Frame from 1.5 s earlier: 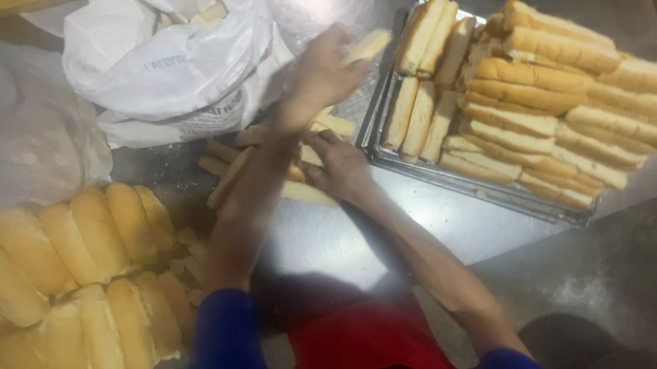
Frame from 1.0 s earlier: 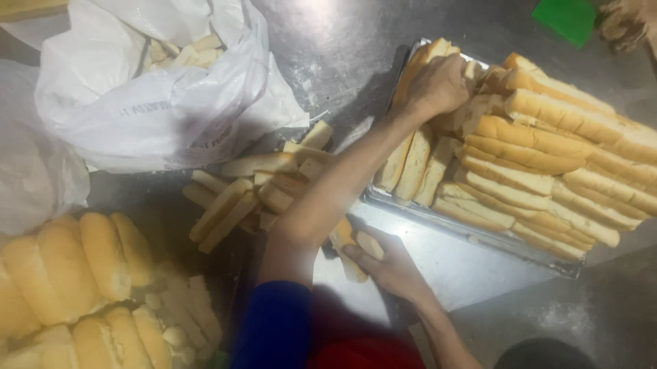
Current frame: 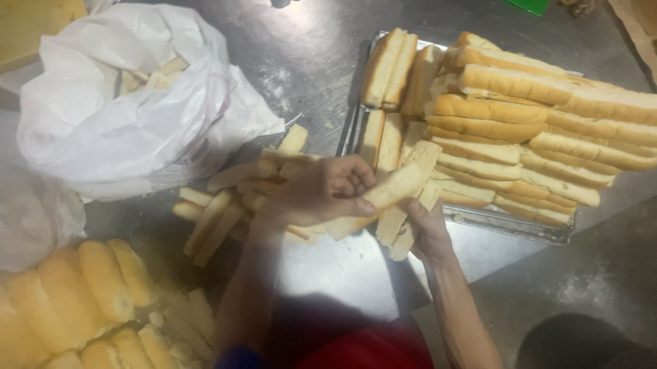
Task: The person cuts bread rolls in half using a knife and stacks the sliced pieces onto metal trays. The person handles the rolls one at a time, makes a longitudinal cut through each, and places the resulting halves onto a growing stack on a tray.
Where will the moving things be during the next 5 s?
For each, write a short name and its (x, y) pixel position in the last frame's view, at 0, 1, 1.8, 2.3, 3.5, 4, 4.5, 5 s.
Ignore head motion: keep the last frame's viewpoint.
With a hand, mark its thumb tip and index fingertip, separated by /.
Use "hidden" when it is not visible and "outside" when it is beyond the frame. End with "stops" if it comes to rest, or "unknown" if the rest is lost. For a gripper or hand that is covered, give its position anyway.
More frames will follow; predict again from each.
golden-edged bread slice: (388, 191) (393, 137) stops
long bread slice: (393, 219) (400, 178) (411, 58) (419, 50) (406, 53) (420, 47) hidden hidden
square-ended bread slice: (415, 220) (417, 202) (418, 195) (413, 198) (400, 206) (403, 126) (419, 40) (413, 80)
left hand: (374, 204)/(373, 184) (398, 115)/(394, 116) (406, 42)/(406, 35) (424, 44)/(412, 39) (397, 75)/(407, 56) (378, 171)/(375, 159) (407, 64)/(391, 61) (372, 42)/(371, 30)
right hand: (412, 205)/(400, 179) (377, 198)/(389, 183) (385, 186)/(381, 170) (385, 184)/(379, 171) (374, 191)/(368, 179) (405, 116)/(396, 90) (438, 177)/(407, 157) (425, 188)/(401, 176)

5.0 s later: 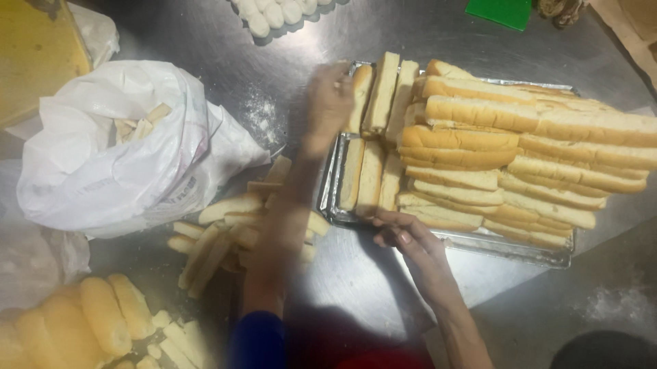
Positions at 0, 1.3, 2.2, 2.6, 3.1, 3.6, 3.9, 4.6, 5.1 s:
pale bread slice: hidden hidden (230, 253) (285, 244) (393, 217) (379, 225) stops
golden-crusted bread slice: hidden hidden (247, 278) (274, 289) (402, 319) (376, 300) (322, 266) (364, 205) (359, 225)
thick bread slice: hidden hidden (263, 284) (289, 300) (430, 343) (401, 327) (340, 296) (382, 293) (339, 253)
left hand: (350, 82)/(349, 69) (320, 132)/(321, 114) (230, 235)/(234, 222) (296, 211)/(289, 190) (387, 193)/(380, 167) (376, 191)/(369, 170) (333, 271)/(338, 254) (368, 180)/(361, 169) (348, 245)/(347, 218)
right hand: (401, 231)/(382, 215) (357, 243)/(353, 229) (277, 277)/(281, 239) (298, 297)/(309, 259) (395, 318)/(399, 295) (374, 301)/(380, 270) (326, 276)/(335, 254) (402, 264)/(384, 245) (398, 258)/(371, 224)

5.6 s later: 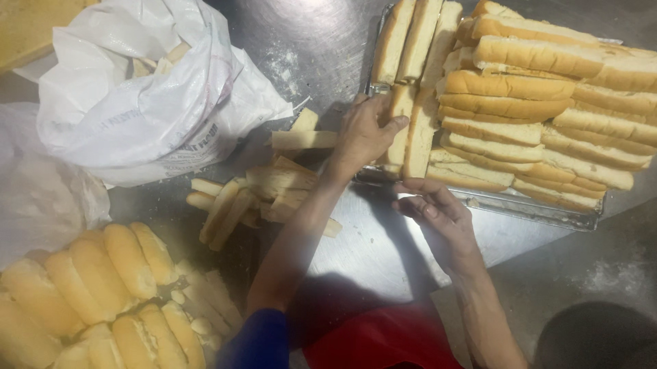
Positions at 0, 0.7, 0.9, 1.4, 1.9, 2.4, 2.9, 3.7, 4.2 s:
thick bread slice: (383, 123) (391, 109) stops
golden-crusted bread slice: hidden hidden (285, 181) (372, 18) (379, 4) (387, 1) (384, 46) stops
pale bread slice: hidden hidden (301, 201) (330, 217) (354, 180) (356, 178) (364, 165) (432, 7) (428, 59)
flat bread slice: (305, 139) (305, 139) (305, 139) (305, 139) (305, 139) (305, 139) (305, 139) (305, 139) (315, 131)
left hand: (406, 118)/(386, 95) (275, 183)/(279, 159) (270, 189)/(270, 176) (372, 55)/(356, 16) (380, 32)/(370, 9) (390, 29)/outside (349, 44)/(343, 26) (434, 9)/outside (311, 109)/(311, 90)
right hand: (426, 211)/(407, 183) (316, 204)/(315, 178) (306, 231)/(317, 197) (338, 227)/(334, 204) (362, 203)/(345, 191) (364, 201)/(347, 191) (370, 194)/(368, 169) (385, 207)/(382, 177) (332, 212)/(329, 179)

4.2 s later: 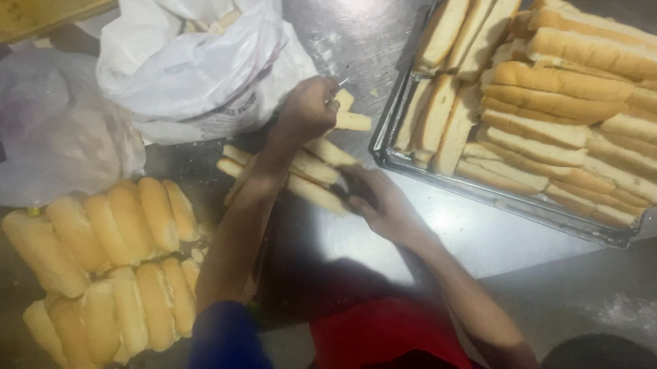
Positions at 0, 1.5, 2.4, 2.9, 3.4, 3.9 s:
flat bread slice: (344, 120) (445, 132) stops
golden-edged bread slice: (335, 156) (414, 192) (413, 140) stops
round-ended bread slice: (341, 103) (341, 103) (341, 103) (314, 114) (315, 99) (384, 115)
tapered bread slice: hidden hidden hidden (292, 197) (297, 215) (352, 230)
left hand: (339, 103)/(341, 84) (405, 169)/(403, 141) (422, 101)/(418, 88) (315, 113)/(307, 103) (321, 106)/(310, 93) (387, 110)/(387, 101)
right hand: (352, 202)/(352, 170) (410, 200)/(398, 191) (405, 217)/(387, 207) (301, 208)/(314, 170) (305, 188)/(302, 162) (374, 227)/(357, 222)

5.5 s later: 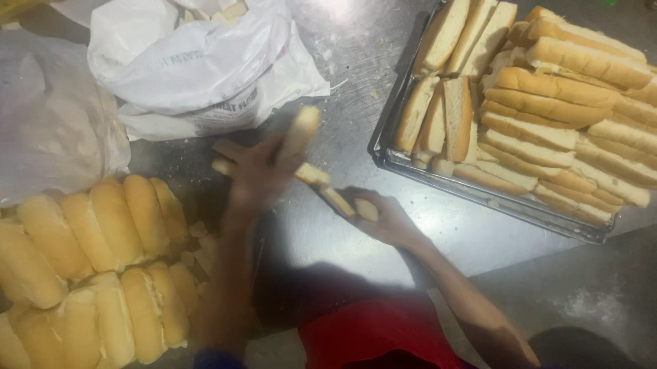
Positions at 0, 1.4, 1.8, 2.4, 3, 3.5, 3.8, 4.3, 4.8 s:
pale bread slice: (252, 193) (273, 201) (342, 140) (428, 103) (423, 109) hidden hidden hidden hidden
golden-crusted bread slice: (311, 174) (285, 166) (318, 194) (366, 236) (394, 196) (431, 108) (433, 95) (431, 118) (431, 118)
wide bread slice: (337, 201) (305, 166) (337, 195) (385, 240) (412, 213) (461, 190) (459, 188) (446, 168) (479, 26)
tapered bread slice: (366, 210) (317, 180) (338, 198) (399, 241) (428, 225) (479, 205) (477, 200) (467, 179) (461, 205)
left hand: (300, 151)/(296, 148) (272, 212)/(261, 201) (348, 164)/(340, 139) (433, 116)/(420, 86) (383, 148)/(380, 131) (433, 108)/(424, 78) (428, 109)/(423, 82) (444, 149)/(444, 145) outside
right hand: (350, 217)/(345, 189) (311, 189)/(317, 163) (329, 212)/(335, 183) (374, 255)/(376, 235) (392, 222)/(393, 207) (442, 191)/(446, 186) (442, 195)/(447, 183) (434, 174)/(436, 153) (440, 187)/(438, 156)

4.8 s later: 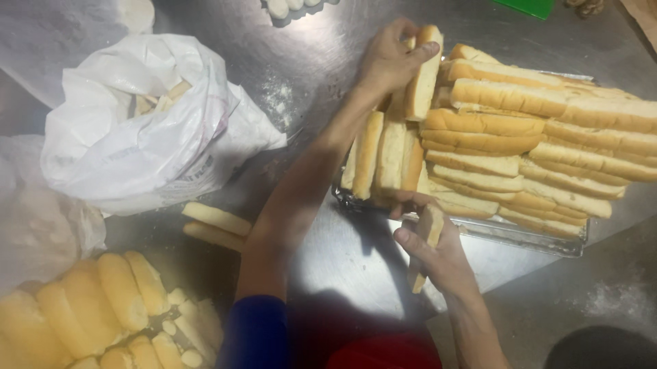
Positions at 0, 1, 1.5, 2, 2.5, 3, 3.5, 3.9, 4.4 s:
wide bread slice: (424, 74) (424, 92) stops
tapered bread slice: (426, 246) (400, 227) (386, 68) (385, 85) stops
thin bread slice: hidden (325, 164) (325, 164) (325, 164) (276, 158) (297, 183) (359, 176) (360, 169) (360, 169)
golden-edged bread slice: hidden hidden hidden (309, 164) (325, 211) (339, 258) (387, 281) (379, 279) (370, 280)
flat bread slice: hidden (335, 132) (335, 132) (335, 132) (335, 132) (335, 132) (335, 132) (335, 154) (364, 111)
left hand: (433, 50)/(415, 36) (359, 146)/(356, 129) (387, 78)/(384, 59) (325, 114)/(315, 102) (297, 168)/(302, 163) (328, 186)/(318, 173) (372, 172)/(371, 150) (340, 166)/(314, 137) (356, 112)/(348, 93)
right hand: (400, 235)/(400, 198) (407, 217)/(404, 186) (413, 200)/(416, 168) (354, 230)/(357, 203) (298, 170)/(302, 130) (345, 251)/(337, 219) (390, 274)/(383, 247) (385, 271)/(379, 243) (376, 276)/(364, 248)

